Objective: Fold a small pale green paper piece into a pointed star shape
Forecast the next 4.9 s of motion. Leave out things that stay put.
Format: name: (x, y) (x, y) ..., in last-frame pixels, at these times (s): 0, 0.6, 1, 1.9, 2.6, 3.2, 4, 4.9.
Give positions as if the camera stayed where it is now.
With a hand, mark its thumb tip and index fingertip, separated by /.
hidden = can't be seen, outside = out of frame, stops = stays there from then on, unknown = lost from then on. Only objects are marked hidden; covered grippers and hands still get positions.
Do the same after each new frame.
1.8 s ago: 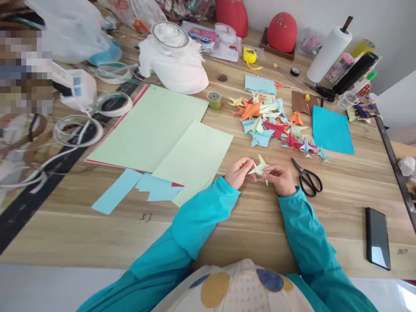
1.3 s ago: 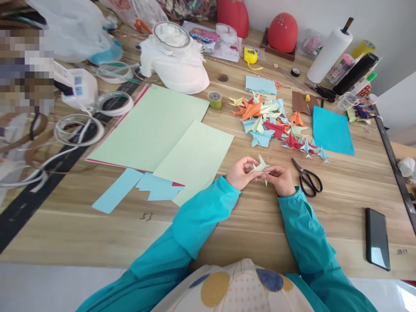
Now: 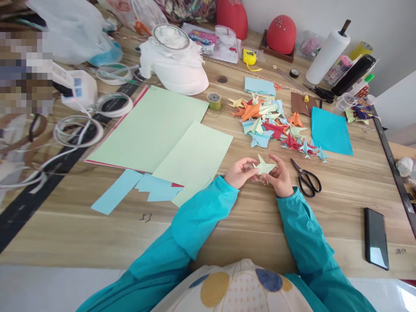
right hand: (262, 175)/(269, 155) (263, 174)/(268, 156) (262, 175)/(268, 155) (262, 177)/(268, 153) (262, 177)/(265, 156) (261, 178)/(262, 158) (266, 173)/(268, 156) (269, 170)/(264, 164)

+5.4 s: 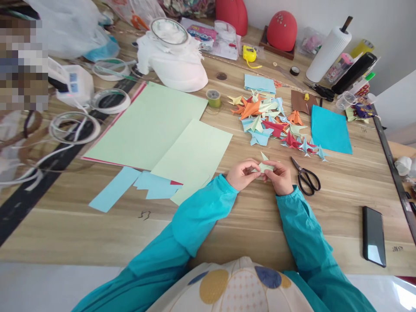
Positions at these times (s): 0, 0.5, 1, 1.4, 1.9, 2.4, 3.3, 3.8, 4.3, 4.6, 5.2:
left hand: (263, 174)/(261, 172) (263, 174)/(264, 172) (264, 172)/(263, 173) (264, 172)/(262, 173) (262, 173)/(261, 171) (262, 172)/(260, 170) (262, 169)/(258, 169) (262, 168)/(257, 168) (260, 167)/(254, 168) stops

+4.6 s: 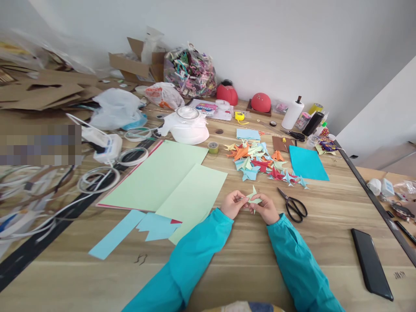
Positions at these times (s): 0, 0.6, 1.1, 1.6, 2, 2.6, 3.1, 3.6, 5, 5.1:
left hand: (251, 198)/(245, 200) (252, 199)/(244, 201) (253, 203)/(247, 194) (253, 204)/(248, 197) (251, 200)/(248, 197) (253, 202)/(249, 196) (254, 204)/(250, 197) (253, 202)/(249, 197) (252, 199)/(254, 196) (251, 198)/(254, 196)

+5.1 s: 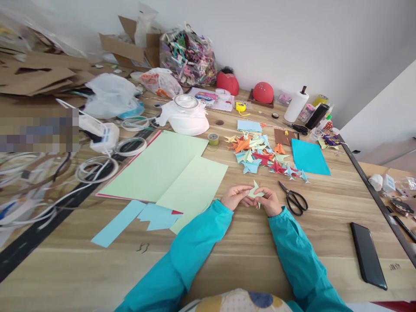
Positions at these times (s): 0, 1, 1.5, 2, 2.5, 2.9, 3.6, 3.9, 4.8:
pale green origami star: (255, 192) (254, 189) (252, 197) (256, 196) (251, 192) (250, 193) (249, 191) (249, 192) (247, 187)
left hand: (252, 191)/(255, 189) (251, 191)/(253, 185) (252, 192)/(249, 181) (255, 200)/(255, 181) (255, 202)/(256, 191) (254, 202)/(254, 193) (255, 201)/(254, 196) (255, 202)/(254, 197) (254, 195)/(253, 187)
right hand: (255, 199)/(255, 195) (256, 196)/(255, 190) (256, 200)/(252, 195) (260, 191)/(260, 183) (260, 191)/(260, 181) (256, 197)/(257, 182) (256, 196)/(257, 184) (255, 197)/(256, 185) (253, 198)/(255, 195)

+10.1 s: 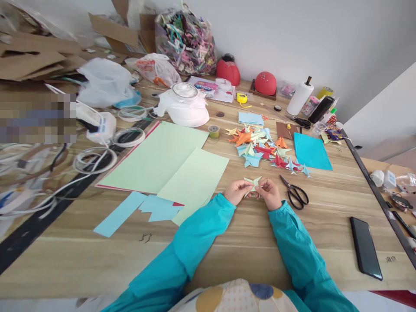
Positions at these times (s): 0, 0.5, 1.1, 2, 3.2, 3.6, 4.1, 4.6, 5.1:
left hand: (256, 187)/(255, 187) (257, 189)/(253, 187) (256, 188)/(253, 186) (256, 187)/(255, 185) (257, 190)/(249, 189) (258, 192)/(248, 190) (258, 191)/(250, 190) (258, 194)/(250, 192) (259, 196)/(252, 193)
right hand: (256, 187)/(261, 187) (257, 186)/(261, 186) (255, 187)/(256, 192) (256, 185)/(258, 192) (258, 185)/(257, 199) (255, 187)/(257, 202) (258, 187)/(259, 202) (256, 187)/(255, 200) (257, 185)/(256, 198)

